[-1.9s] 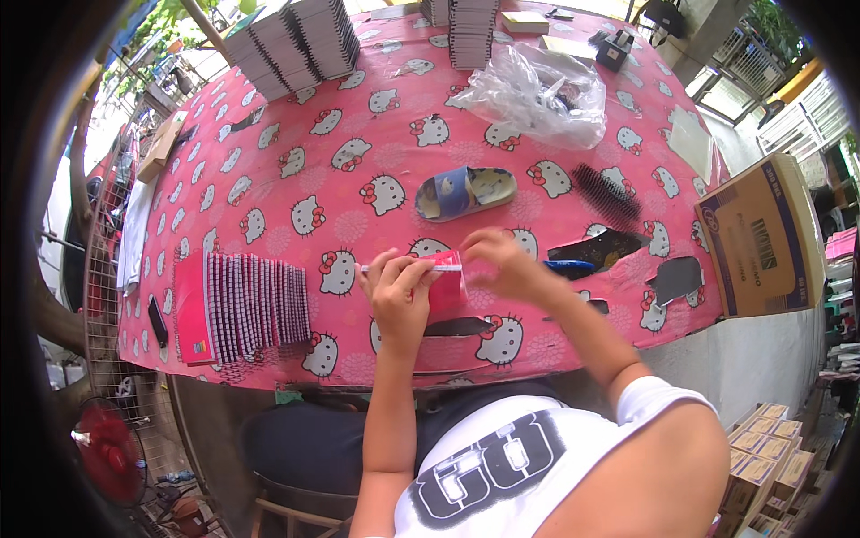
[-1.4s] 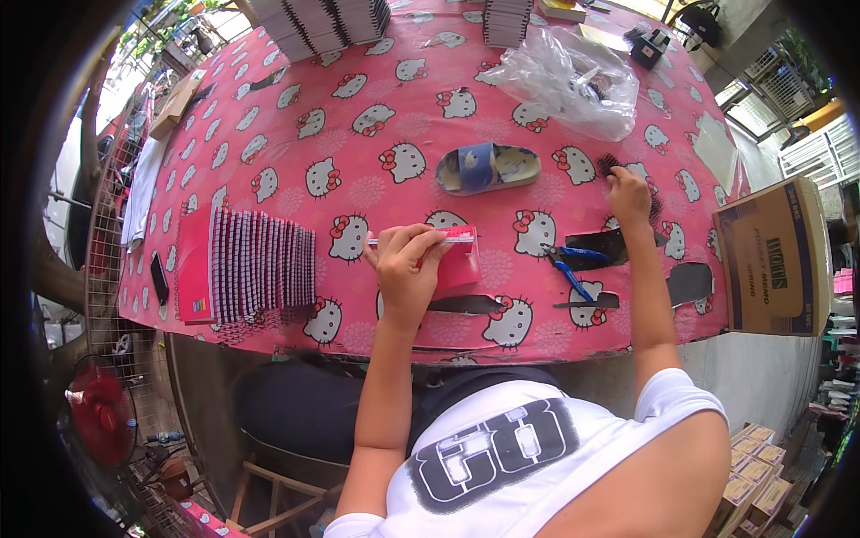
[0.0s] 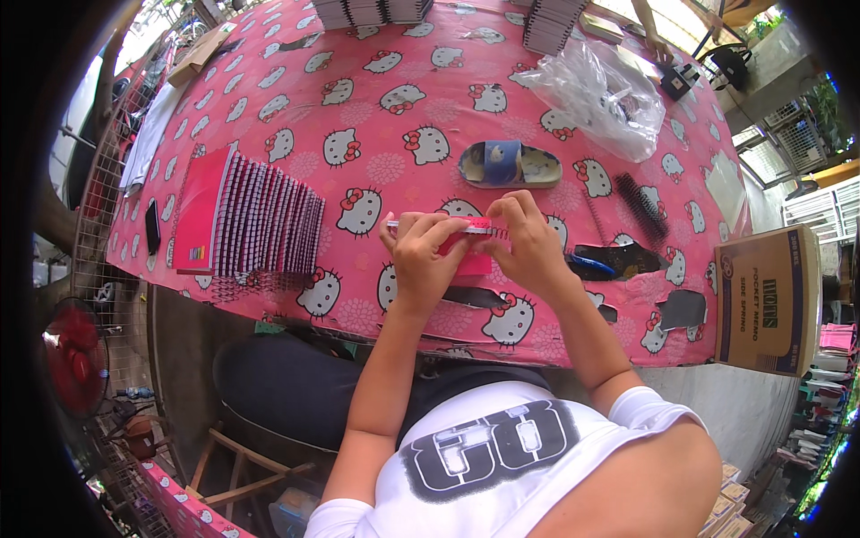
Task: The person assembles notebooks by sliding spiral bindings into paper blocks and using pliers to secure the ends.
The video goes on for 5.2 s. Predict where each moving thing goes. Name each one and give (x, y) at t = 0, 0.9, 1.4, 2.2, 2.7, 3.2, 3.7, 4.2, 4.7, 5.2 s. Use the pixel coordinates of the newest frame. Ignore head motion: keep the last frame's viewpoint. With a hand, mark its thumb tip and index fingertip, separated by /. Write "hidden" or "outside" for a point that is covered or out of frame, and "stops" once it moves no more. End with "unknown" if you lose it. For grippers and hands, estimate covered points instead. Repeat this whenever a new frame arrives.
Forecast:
blue slide sandal: (509, 164) (562, 182) (538, 198) (510, 154) (509, 171) stops
blue-handled pliers: (585, 265) (585, 265) (585, 265) (585, 265) (569, 272) (458, 264) (458, 285) (520, 310) stops
pink notebook: (443, 233) (449, 240) (455, 240) (451, 232) (455, 218) (426, 210) (435, 222) (404, 256) (201, 209) (197, 214)
black spiral coil: (494, 233) (509, 239) (491, 232) (457, 213) (453, 202) (439, 189) (447, 204) (410, 253) (229, 210) hidden
left hand: (465, 241)/(465, 227) (471, 239)/(458, 221) (458, 234)/(442, 212) (413, 224)/(408, 206) (422, 216)/(414, 205) (432, 224)/(415, 221) (426, 238)/(413, 236) (409, 264)/(395, 245) (142, 268)/(169, 230) (140, 418)/(118, 382)
right hand: (480, 235)/(491, 223) (526, 201)/(524, 175) (515, 215)/(509, 192) (537, 181)/(540, 154) (566, 287)/(578, 256) (459, 279)/(465, 237) (471, 266)/(447, 277) (463, 299)/(465, 250) (216, 163)/(228, 137) (438, 195)/(458, 152)

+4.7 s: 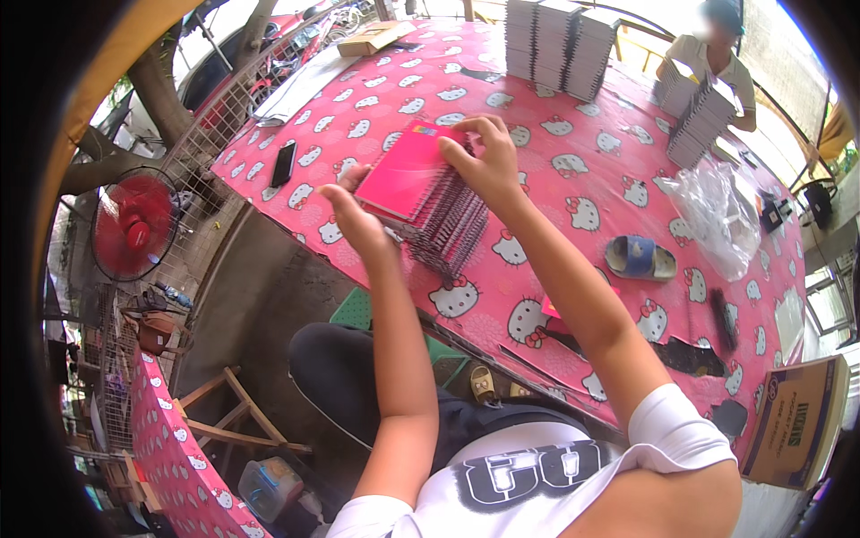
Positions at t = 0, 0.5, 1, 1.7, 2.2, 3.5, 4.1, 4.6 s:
blue slide sandal: (641, 258) (641, 258) (641, 258) (641, 258) (641, 258) (641, 258) (696, 305) (631, 274)
pink notebook: (551, 305) (551, 305) (592, 293) (581, 288) (583, 290) (583, 293) (590, 296) (591, 299)
black spiral coil: hidden hidden hidden (657, 309) (642, 311) (624, 301) (640, 309) (626, 303)
left hand: (319, 182)/(357, 169) (256, 307)/(251, 257) (573, 286)/(555, 239) (601, 297)/(600, 287) (609, 299)/(611, 289) (604, 298)/(606, 289) (612, 301)/(607, 284) (602, 293)/(601, 273)
right hand: (444, 141)/(458, 126) (601, 257)/(622, 231) (612, 307)/(624, 302) (650, 313)/(653, 298) (632, 310)/(634, 296) (618, 296)/(622, 295) (660, 292)/(664, 271) (643, 288)/(644, 269)

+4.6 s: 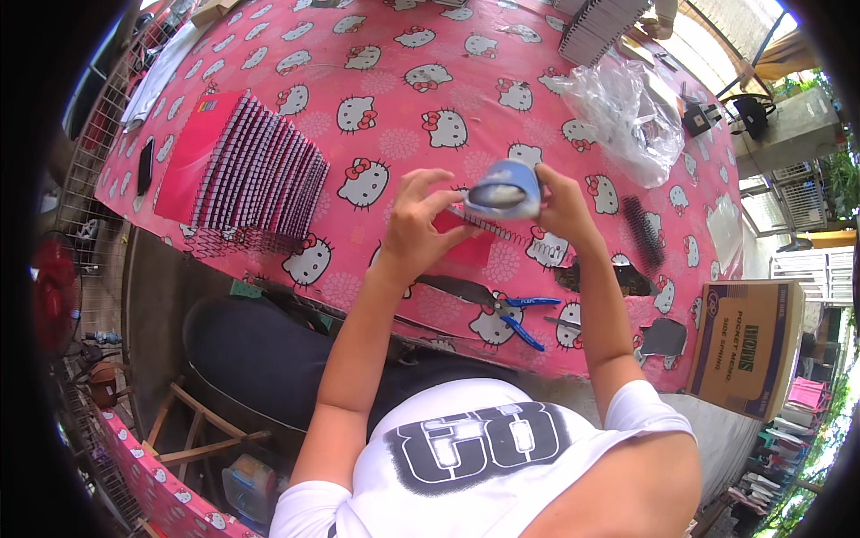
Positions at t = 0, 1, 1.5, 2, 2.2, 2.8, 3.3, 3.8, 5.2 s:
blue slide sandal: (504, 192) (464, 179) (543, 183) stops
blue-handled pliers: (515, 313) (515, 313) (515, 313) (497, 248) (478, 252) (505, 272) (501, 303) stops
pink notebook: (460, 229) (452, 222) (457, 217) (463, 188) (439, 186) (188, 130) (204, 150) (194, 152) (194, 152)
pink notebook: hidden hidden hidden (445, 270) (445, 270) (445, 270) (445, 270) (450, 237) (454, 229)
black spiral coil: (500, 230) (471, 224) (469, 202) (480, 180) (456, 177) (140, 117) (179, 135) hidden hidden
black spiral coil: hidden hidden hidden hidden hidden hidden hidden (630, 212) (510, 240)
left hand: (467, 222)/(459, 199) (423, 202)/(421, 176) (433, 204)/(426, 186) (459, 216)/(451, 204) (435, 214)/(433, 203) (119, 187)/(118, 206) (152, 179)/(148, 174) (472, 210)/(469, 195) (473, 241)/(476, 227)
right hand: (523, 207)/(522, 183) (484, 196)/(482, 172) (546, 243)/(566, 210) (492, 270)/(510, 222) (475, 276)/(487, 225) (502, 287)/(514, 257) (624, 217)/(643, 207) (626, 216)/(634, 210) (496, 241)/(504, 227)

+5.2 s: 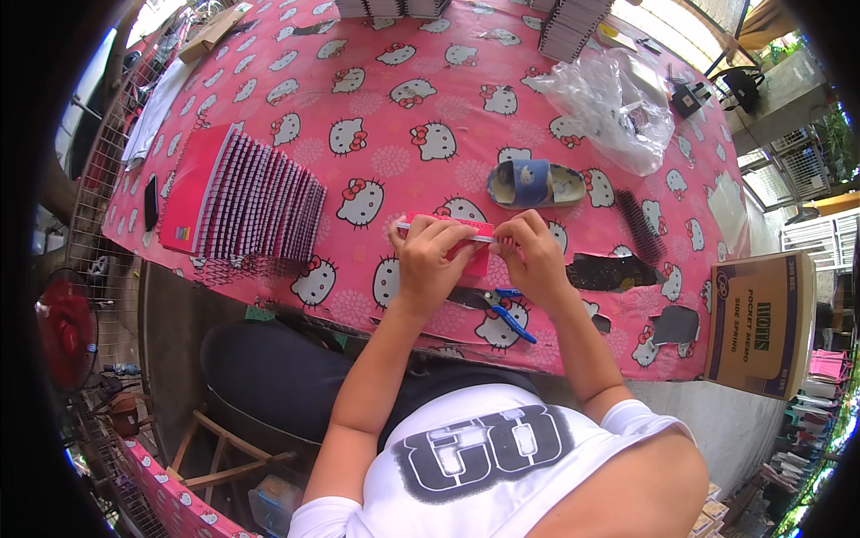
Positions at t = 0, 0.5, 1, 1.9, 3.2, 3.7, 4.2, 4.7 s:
blue slide sandal: (536, 184) (536, 184) (546, 170) (484, 184) (532, 189) stops
blue-handled pliers: (500, 304) (500, 304) (500, 304) (500, 304) (475, 260) (492, 316) stops
pink notebook: (447, 238) (447, 239) (460, 239) (450, 244) (446, 225) (413, 239) (202, 188) (192, 186)
black spiral coil: (505, 243) (500, 242) (519, 247) (469, 232) (459, 202) (419, 238) (231, 185) hidden
left hand: (470, 248)/(471, 234) (472, 245)/(471, 236) (482, 241)/(473, 223) (426, 219)/(420, 195) (440, 235)/(436, 225) (404, 250)/(398, 229) (127, 255)/(159, 199) (93, 397)/(72, 365)
right hand: (492, 245)/(499, 231) (486, 240)/(496, 236) (561, 200)/(567, 175) (498, 201)/(497, 180) (480, 284)/(480, 255) (494, 323)/(494, 287) (211, 149)/(217, 115) (508, 44)/(553, 29)

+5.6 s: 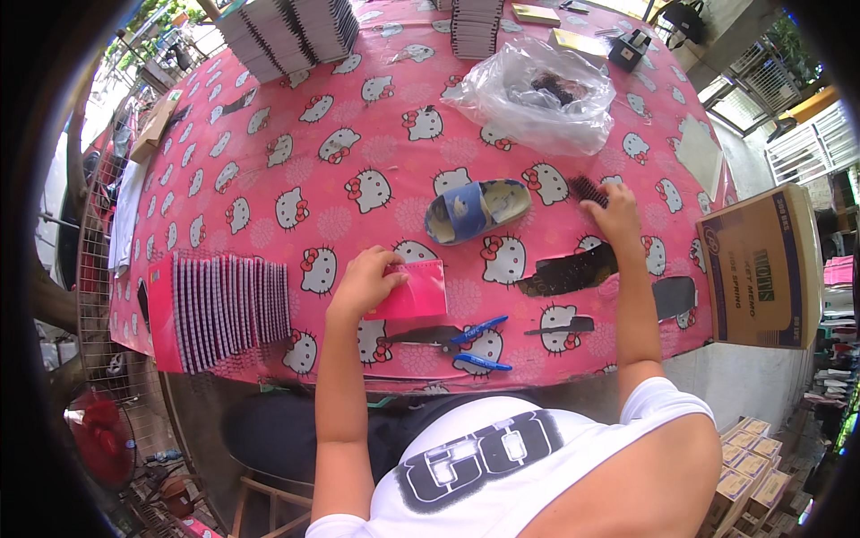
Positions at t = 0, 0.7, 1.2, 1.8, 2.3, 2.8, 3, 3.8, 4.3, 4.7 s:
blue slide sandal: (477, 211) (477, 211) (477, 211) (477, 211) (477, 211) (477, 211) (470, 206) (429, 232) (421, 204) (463, 224)
pink notebook: (406, 289) (387, 299) (388, 294) (391, 292) (390, 294) (394, 294) (397, 293) (397, 292) (401, 288) (384, 271)
black spiral coil: (591, 196) (466, 268) (468, 259) (459, 270) (443, 279) (450, 273) (459, 278) (415, 277) (409, 270) (386, 255)
left hand: (404, 279)/(399, 264) (414, 284)/(407, 271) (419, 277)/(407, 272) (421, 283)/(411, 274) (418, 287)/(409, 277) (415, 286)/(411, 278) (419, 286)/(415, 276) (392, 278)/(376, 260) (371, 276)/(359, 253) (376, 273)/(362, 265)
right hand: (586, 199)/(601, 189) (463, 273)/(455, 259) (458, 268)/(448, 259) (443, 278)/(443, 265) (428, 284)/(436, 270) (453, 254)/(448, 248) (511, 201)/(500, 175) (466, 224)/(453, 210) (472, 198)/(454, 179) (492, 338)/(482, 305)

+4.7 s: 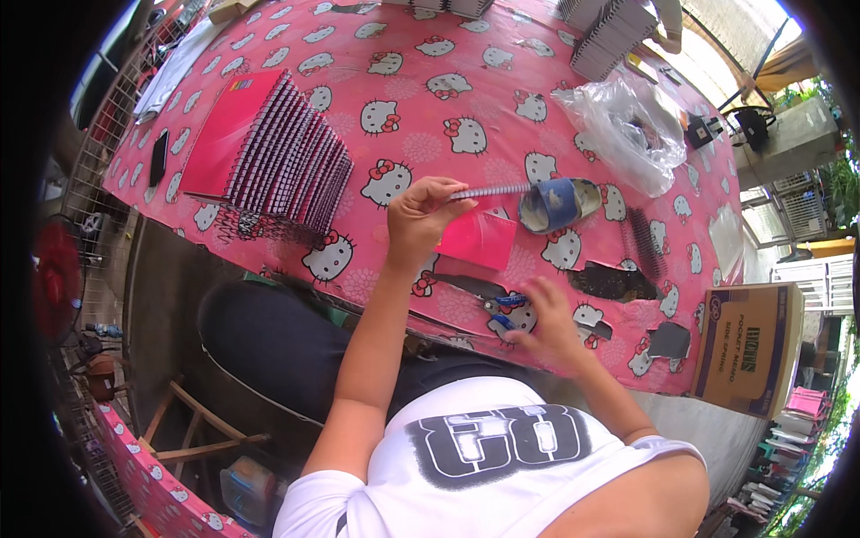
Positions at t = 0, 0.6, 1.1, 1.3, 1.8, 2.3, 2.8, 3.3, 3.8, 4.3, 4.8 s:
blue-handled pliers: (500, 311) (505, 246) (476, 270) (512, 294) (509, 308) stops
pink notebook: (481, 204) (466, 195) (445, 183) (206, 92) (239, 124) (220, 129) stops
pink notebook: (478, 242) (478, 242) (478, 242) (478, 242) (472, 235) (498, 235) (514, 224) (511, 223) (499, 221) (496, 222) (503, 226)
black spiral coil: (489, 191) (485, 186) (456, 173) (154, 75) (216, 101) hidden hidden hidden hidden hidden hidden
black spiral coil: hidden hidden hidden hidden hidden hidden (569, 239) (543, 240) (526, 237) (521, 234) (534, 247)
left hand: (469, 204)/(462, 189) (460, 220)/(462, 207) (425, 216)/(410, 216) (131, 160)/(131, 185) (186, 144)/(180, 135) (487, 231)/(494, 208) (497, 230)/(493, 221) (503, 235)/(495, 226) (491, 238)/(496, 223) (489, 235)/(494, 222) (499, 243)/(502, 223)
right hand: (527, 315)/(534, 279) (504, 274)/(521, 223) (499, 277)/(474, 260) (512, 314)/(521, 283) (503, 238)/(516, 208) (494, 248)/(508, 230) (561, 242)/(559, 225) (527, 242)/(525, 226) (506, 242)/(518, 225) (510, 230)/(517, 227) (580, 199)/(576, 180)

